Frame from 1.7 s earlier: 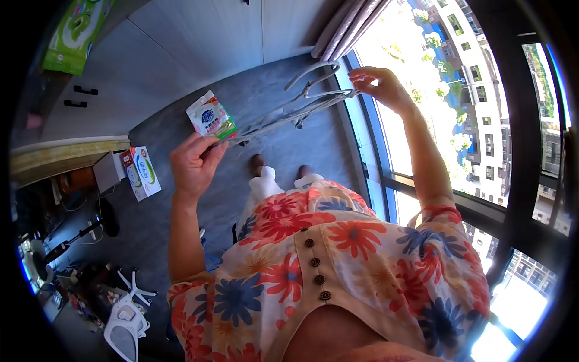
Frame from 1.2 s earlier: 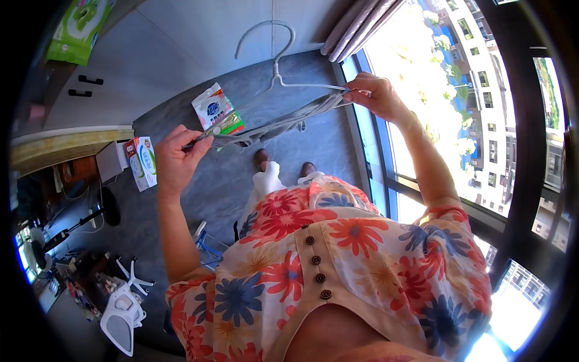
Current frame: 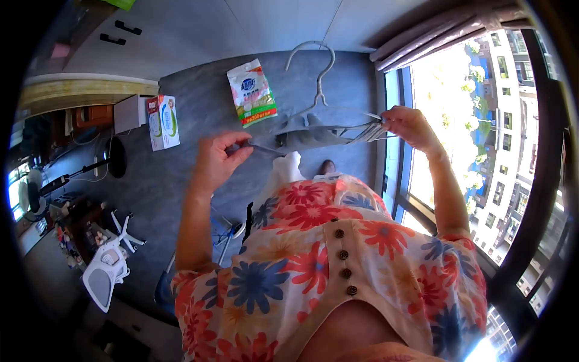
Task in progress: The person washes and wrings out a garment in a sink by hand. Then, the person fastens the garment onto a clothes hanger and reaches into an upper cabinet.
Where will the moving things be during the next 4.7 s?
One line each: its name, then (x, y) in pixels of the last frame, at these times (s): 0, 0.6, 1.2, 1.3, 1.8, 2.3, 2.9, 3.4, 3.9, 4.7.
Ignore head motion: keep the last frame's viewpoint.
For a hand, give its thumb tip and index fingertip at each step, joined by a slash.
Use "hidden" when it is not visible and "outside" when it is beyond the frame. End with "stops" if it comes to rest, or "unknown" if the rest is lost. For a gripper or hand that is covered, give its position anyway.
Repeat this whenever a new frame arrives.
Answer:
gray wire clothes hanger: (319, 110) (325, 59) (306, 14) (302, 13) (299, 9) (296, 13) (333, 34) (353, 68) (353, 72) (350, 12)
gray underwear: (312, 138) (300, 77) (296, 24) (295, 21) (284, 19) (261, 20) (304, 31) (326, 63) (327, 68) (315, 11)
wooden cabinet door with black handle: (366, 24) (366, 24) (391, 3) (395, 9) (414, 47) (431, 56) stops
wooden cabinet door with black handle: (280, 24) (280, 24) (280, 24) (280, 24) (280, 24) (280, 24) outside outside (226, 8) outside
left hand: (249, 153)/(247, 141) (244, 89)/(239, 86) (245, 47)/(240, 46) (237, 43)/(232, 40) (226, 25)/(224, 22) (221, 41)/(218, 37) (270, 52)/(267, 46) (303, 76)/(302, 70) (305, 90)/(302, 85) (305, 38)/(301, 34)
right hand: (384, 125)/(380, 122) (389, 28)/(383, 28) outside outside/(374, 4) (412, 62)/(414, 63) (445, 122)/(444, 122) outside (317, 50)/(304, 35) (273, 57)/(252, 54) (322, 2)/outside

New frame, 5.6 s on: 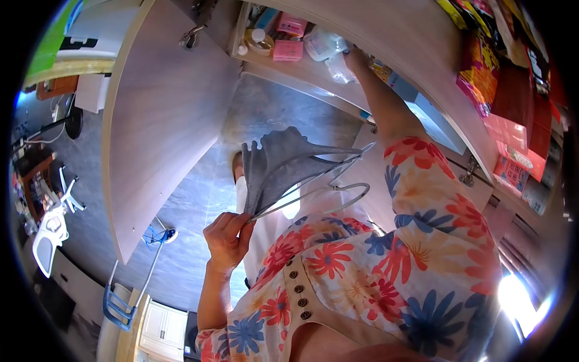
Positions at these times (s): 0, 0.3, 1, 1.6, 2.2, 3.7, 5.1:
gray wire clothes hanger: (327, 184) (323, 183) (321, 184) (317, 180) (321, 179) (363, 223) (334, 289)
gray underwear: (279, 165) (275, 163) (263, 157) (262, 161) (260, 155) (306, 200) (316, 246)
small metal clothes clip: hidden hidden hidden hidden hidden (382, 132) (331, 260)
left hand: (249, 219)/(248, 217) (251, 220)/(248, 218) (245, 218)/(242, 215) (244, 217)/(241, 213) (247, 215)/(243, 210) (281, 222)/(281, 219) (307, 274)/(313, 274)
right hand: (343, 49)/(341, 41) (337, 40)/(336, 32) (337, 41)/(339, 31) (329, 36)/(335, 25) (330, 36)/(340, 23) (391, 135)/(384, 125) (338, 265)/(328, 260)

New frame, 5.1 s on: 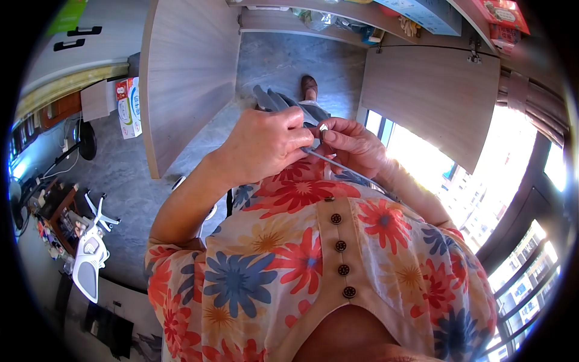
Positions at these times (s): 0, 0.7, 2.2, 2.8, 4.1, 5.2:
gray wire clothes hanger: (337, 165) (340, 169) (343, 157) (336, 180) (296, 56) (299, 93)
gray underwear: (294, 109) (303, 118) (291, 118) (281, 110) (338, 72) (283, 50)
small metal clothes clip: (322, 129) (339, 134) (324, 141) (289, 130) (211, 52) (211, 120)
left hand: (298, 152)/(301, 144) (291, 153)/(299, 141) (284, 152)/(290, 141) (287, 140)/(285, 137) (208, 62)/(198, 44) (284, 113)/(281, 97)
right hand: (331, 133)/(319, 131) (346, 139)/(334, 137) (344, 140)/(328, 132) (320, 152)/(316, 148) (399, 109)/(402, 100) outside

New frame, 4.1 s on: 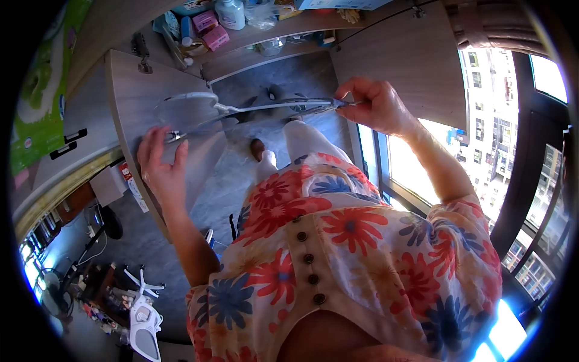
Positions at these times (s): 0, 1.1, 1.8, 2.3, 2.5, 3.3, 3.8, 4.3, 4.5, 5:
gray wire clothes hanger: (237, 110) (256, 135) (260, 120) (258, 125) (258, 124) (256, 124) (257, 122) stops
gray underwear: (276, 106) (232, 105) (241, 89) (232, 96) (230, 96) (235, 92) (236, 92) (243, 82) (246, 84) (241, 90)
small metal clothes clip: (174, 137) (198, 184) (203, 167) (209, 171) (207, 171) (206, 165) (207, 164) (204, 157) stops
clear plastic bag: (261, 15) (261, 15) (258, 22) (259, 23) (259, 23) (260, 21) (259, 23) (262, 23) (266, 23) (266, 26)
left hand: (178, 141)/(164, 132) (251, 157)/(243, 146) (258, 139)/(249, 139) (258, 142)/(249, 141) (257, 142)/(248, 140) (256, 143)/(246, 136) stops
right hand: (342, 111)/(342, 102) (254, 1)/(250, 0) (261, 18)/(258, 15) (250, 15)/(251, 7) (251, 15)/(253, 7) (253, 12)/(252, 3) (248, 12)/(250, 7) (261, 39)/(263, 36) (270, 37)/(271, 35) (276, 27)/(274, 24)

